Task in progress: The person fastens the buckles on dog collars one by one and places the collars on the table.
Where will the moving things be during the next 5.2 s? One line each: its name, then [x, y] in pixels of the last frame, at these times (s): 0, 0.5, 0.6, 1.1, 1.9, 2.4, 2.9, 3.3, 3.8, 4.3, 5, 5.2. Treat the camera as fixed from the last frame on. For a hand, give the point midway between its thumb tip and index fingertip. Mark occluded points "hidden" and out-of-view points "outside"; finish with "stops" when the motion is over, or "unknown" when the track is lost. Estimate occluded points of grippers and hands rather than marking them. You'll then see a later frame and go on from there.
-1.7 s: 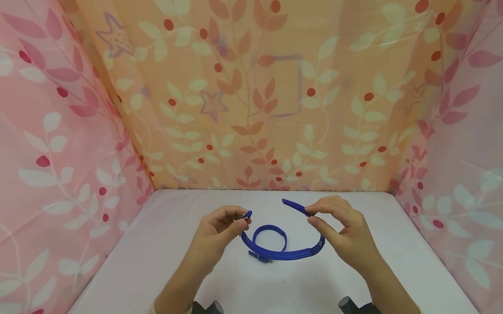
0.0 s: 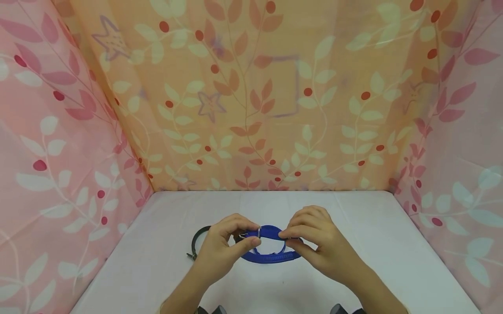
blue dog collar with metal buckle: [273, 246] [277, 247] [278, 247] [279, 251] [277, 261] [276, 248] [278, 255] [280, 249] [278, 247] [273, 244] stops
left hand: [259, 237] [265, 240] [264, 240] [270, 245] [266, 241] [250, 227] [260, 231] [274, 240] [274, 237] [269, 235] [272, 238] [272, 239]
right hand: [283, 243] [280, 243] [281, 242] [277, 246] [271, 246] [278, 242] [276, 244] [284, 234] [285, 228] [289, 231] [287, 239] [285, 239]

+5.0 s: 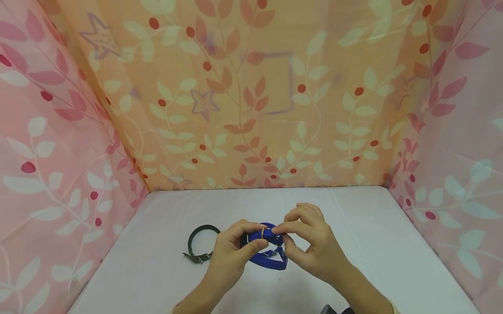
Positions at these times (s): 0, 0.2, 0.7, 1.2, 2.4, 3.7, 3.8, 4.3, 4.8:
right hand: [281, 237] [279, 237] [274, 236] [274, 238] [279, 226] [277, 231] stops

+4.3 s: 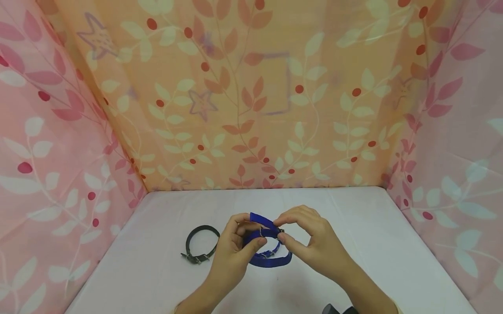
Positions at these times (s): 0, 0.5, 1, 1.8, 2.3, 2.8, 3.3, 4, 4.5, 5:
blue dog collar with metal buckle: [269, 242] [267, 244] [265, 245] [262, 247] [261, 246] [262, 245] [259, 239] [263, 229] [265, 225] [266, 223]
left hand: [260, 231] [262, 234] [266, 237] [265, 238] [265, 239] [265, 240] [248, 232] [243, 225] [242, 222] [242, 221]
right hand: [276, 232] [274, 232] [276, 233] [277, 241] [277, 244] [273, 243] [274, 240] [283, 233] [287, 229] [286, 228]

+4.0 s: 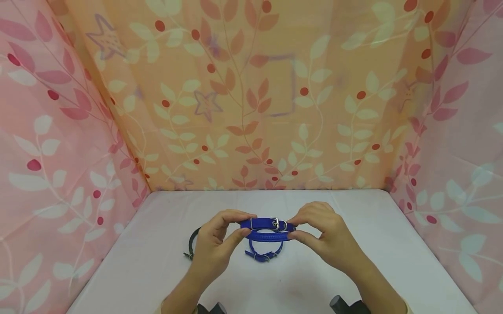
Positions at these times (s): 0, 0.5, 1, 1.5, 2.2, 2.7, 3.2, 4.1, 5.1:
blue dog collar with metal buckle: [268, 229] [269, 225] [270, 223] [272, 226] [276, 233] [280, 220] [299, 217] [316, 229] [325, 237]
left hand: [248, 225] [247, 222] [247, 221] [251, 220] [255, 226] [260, 216] [280, 215] [300, 227] [312, 236]
right hand: [288, 233] [291, 229] [291, 228] [294, 234] [294, 230] [300, 219] [319, 218] [332, 230] [340, 238]

